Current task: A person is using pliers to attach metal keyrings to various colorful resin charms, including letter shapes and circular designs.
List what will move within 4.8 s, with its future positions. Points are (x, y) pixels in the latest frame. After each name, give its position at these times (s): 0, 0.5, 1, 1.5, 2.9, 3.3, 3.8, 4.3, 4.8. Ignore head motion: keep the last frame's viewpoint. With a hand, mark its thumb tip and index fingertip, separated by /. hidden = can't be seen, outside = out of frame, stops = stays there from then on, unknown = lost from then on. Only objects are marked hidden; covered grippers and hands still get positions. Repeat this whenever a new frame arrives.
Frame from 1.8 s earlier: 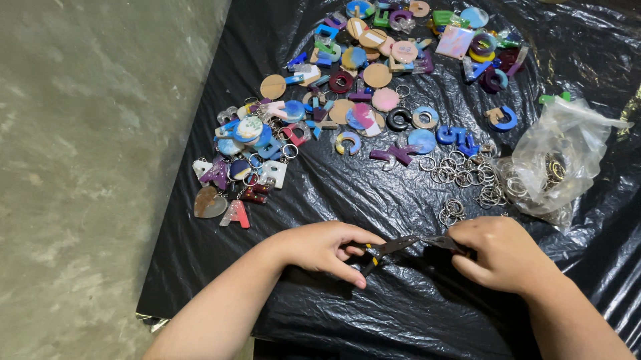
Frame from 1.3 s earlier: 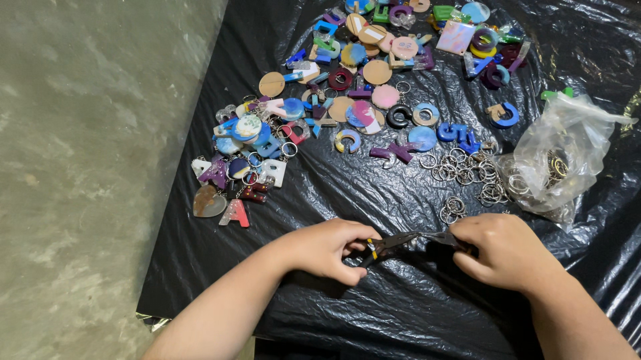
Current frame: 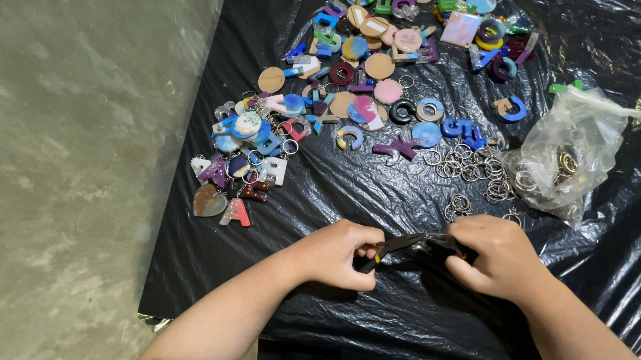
black needle-nose pliers with yellow trim: (384, 248) (384, 250) (384, 252) (384, 251) (383, 239) (378, 231) (384, 240) stops
dark-handled jewelry pliers: (456, 245) (456, 246) (453, 247) (454, 243) (451, 234) (448, 225) (457, 212) (472, 206) (475, 204)
left hand: (368, 277)/(367, 263) (368, 280)/(367, 266) (367, 281)/(363, 268) (367, 284)/(360, 269) (375, 266)/(368, 255) (370, 260)/(356, 248) (377, 261)/(380, 235) (400, 260)/(394, 233) (412, 146)/(410, 132)
right hand: (454, 251)/(468, 257) (452, 252)/(466, 258) (451, 250)/(460, 256) (456, 246)/(469, 251) (450, 243)/(462, 244) (448, 234)/(459, 236) (458, 223)/(471, 230) (471, 224)/(473, 228) (472, 222)/(475, 225)

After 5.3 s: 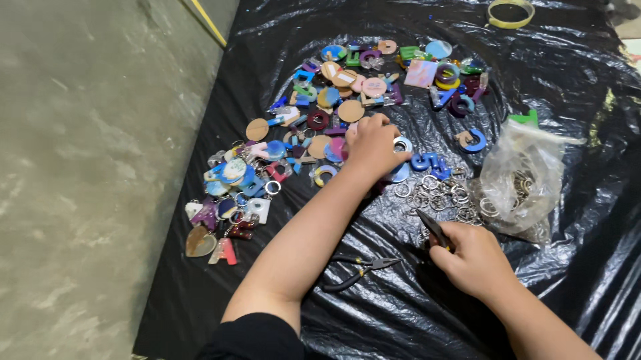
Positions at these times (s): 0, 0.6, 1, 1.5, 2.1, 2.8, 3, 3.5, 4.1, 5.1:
dark-handled jewelry pliers: (439, 234) (443, 232) (446, 231) (446, 230) (445, 231) (447, 230) (448, 229) (456, 227) stops
blue and yellow scalloped round resin charm: (327, 98) (327, 98) (327, 98) (332, 103) (348, 116) (353, 117) (378, 131) (414, 151) (420, 190) (414, 194)
left hand: (412, 155)/(397, 142) (382, 120)/(381, 103) (335, 129)/(348, 119) (323, 110)/(328, 101) (319, 128)/(323, 116) (358, 126)/(346, 113) (377, 133)/(375, 121) (402, 154)/(411, 158) (417, 194)/(426, 180) (411, 194)/(422, 181)
right hand: (439, 253)/(442, 256) (443, 251)/(444, 254) (444, 249)/(447, 254) (445, 249)/(447, 254) (445, 251)/(447, 255) (445, 249)/(447, 255) (448, 249)/(449, 253) (452, 246)/(455, 250) stops

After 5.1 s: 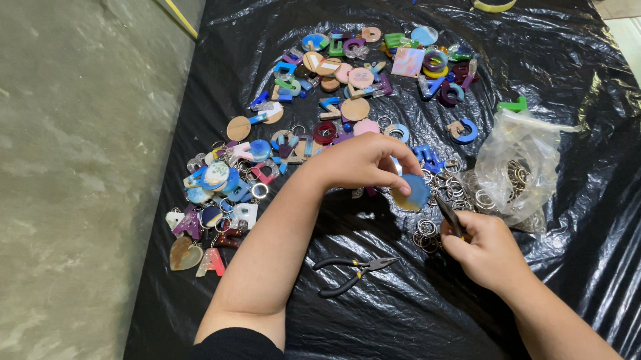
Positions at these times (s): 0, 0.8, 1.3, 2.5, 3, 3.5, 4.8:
dark-handled jewelry pliers: (453, 220) (454, 219) (459, 215) (486, 213) (486, 221) (482, 230) (480, 243)
blue and yellow scalloped round resin charm: (411, 192) (411, 195) (416, 199) (446, 202) hidden hidden hidden
left hand: (408, 194)/(418, 178) (410, 198)/(419, 181) (415, 200)/(426, 179) (455, 193)/(457, 189) (459, 201)/(465, 204) (449, 207)/(456, 213) (437, 220)/(449, 232)
right hand: (447, 240)/(452, 246) (454, 239)/(457, 245) (457, 234)/(464, 242) (482, 238)/(471, 226) (481, 235)/(476, 221) (480, 241)/(468, 225) (475, 244)/(476, 251)

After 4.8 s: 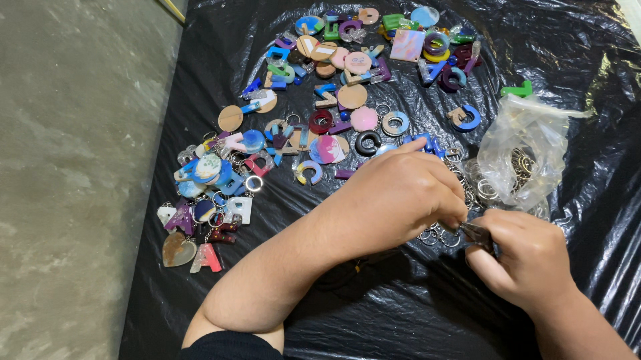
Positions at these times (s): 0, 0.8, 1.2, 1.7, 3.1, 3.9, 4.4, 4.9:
dark-handled jewelry pliers: (481, 237) (488, 215) (469, 215) (479, 202) (485, 194) (471, 199) (464, 204) (445, 196)
blue and yellow scalloped round resin charm: hidden hidden (316, 127) (219, 182) (217, 187) stops
left hand: (437, 215)/(450, 227) (433, 178)/(445, 185) (311, 112)/(315, 116) (213, 169)/(213, 169) (415, 237)/(416, 201) (402, 226)/(410, 199) (399, 226)/(402, 200) (405, 229)/(415, 209)
right hand: (476, 238)/(477, 246) (477, 232)/(479, 229) (464, 231)/(473, 231) (471, 223)/(466, 211) (477, 211)/(481, 205) (464, 215)/(458, 204) (457, 219)/(449, 208) (442, 209)/(439, 207)

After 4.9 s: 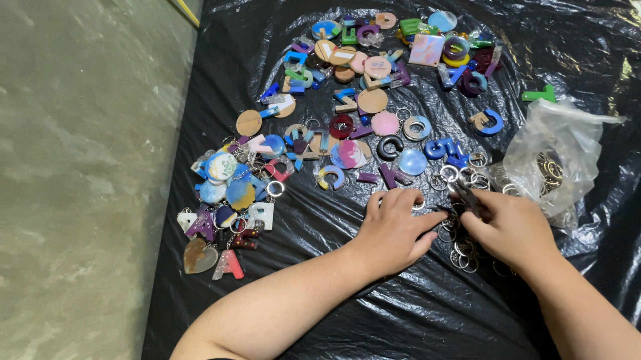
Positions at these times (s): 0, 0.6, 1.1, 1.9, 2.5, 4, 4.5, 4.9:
dark-handled jewelry pliers: (473, 203) (465, 195) (482, 195) (487, 214) (476, 240) (467, 253) (470, 266) (474, 250)
left hand: (434, 236)/(443, 216) (430, 232)/(436, 205) (437, 220)/(436, 195) (443, 227)/(441, 198) (433, 215)/(436, 203) (425, 217)/(429, 208) (440, 229)/(441, 226) (440, 224)/(440, 221)
right hand: (470, 215)/(466, 213) (455, 202)/(463, 211) (458, 205)/(452, 202) (465, 209)/(461, 213) (464, 243)/(456, 220) (452, 264)/(431, 249) (453, 279)/(430, 278) (464, 258)/(468, 258)

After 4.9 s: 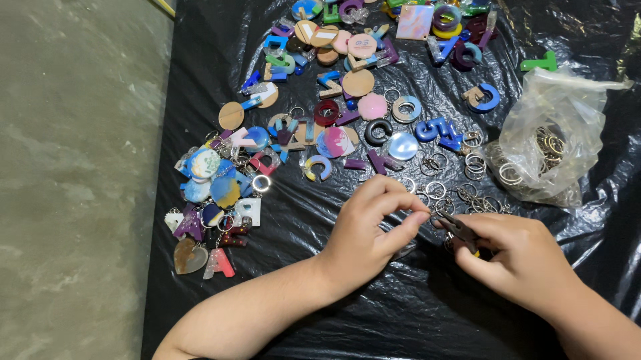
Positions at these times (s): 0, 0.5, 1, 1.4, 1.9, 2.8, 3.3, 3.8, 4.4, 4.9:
black needle-nose pliers with yellow trim: hidden hidden hidden hidden (381, 257) (408, 228) (407, 234) (416, 243) (372, 176) (370, 172)
dark-handled jewelry pliers: (467, 237) (464, 239) (465, 247) (465, 250) (487, 213) (496, 218) (488, 237) (487, 239) (440, 236) (433, 225)
left hand: (423, 215)/(424, 211) (425, 221)/(429, 221) (427, 226)/(431, 225) (430, 229)/(433, 229) (366, 282)/(373, 255) (416, 287)/(397, 241) (426, 282)/(386, 244) (431, 300)/(406, 258) (378, 191)/(384, 184) (379, 197)/(389, 188)
right hand: (456, 246)/(461, 245) (459, 252)/(439, 236) (458, 259)/(434, 253) (456, 264)/(437, 266) (471, 226)/(451, 225) (477, 231)/(456, 230) (468, 249)/(449, 250) (467, 252)/(450, 255) (431, 240)/(430, 228) (425, 236)/(432, 217)

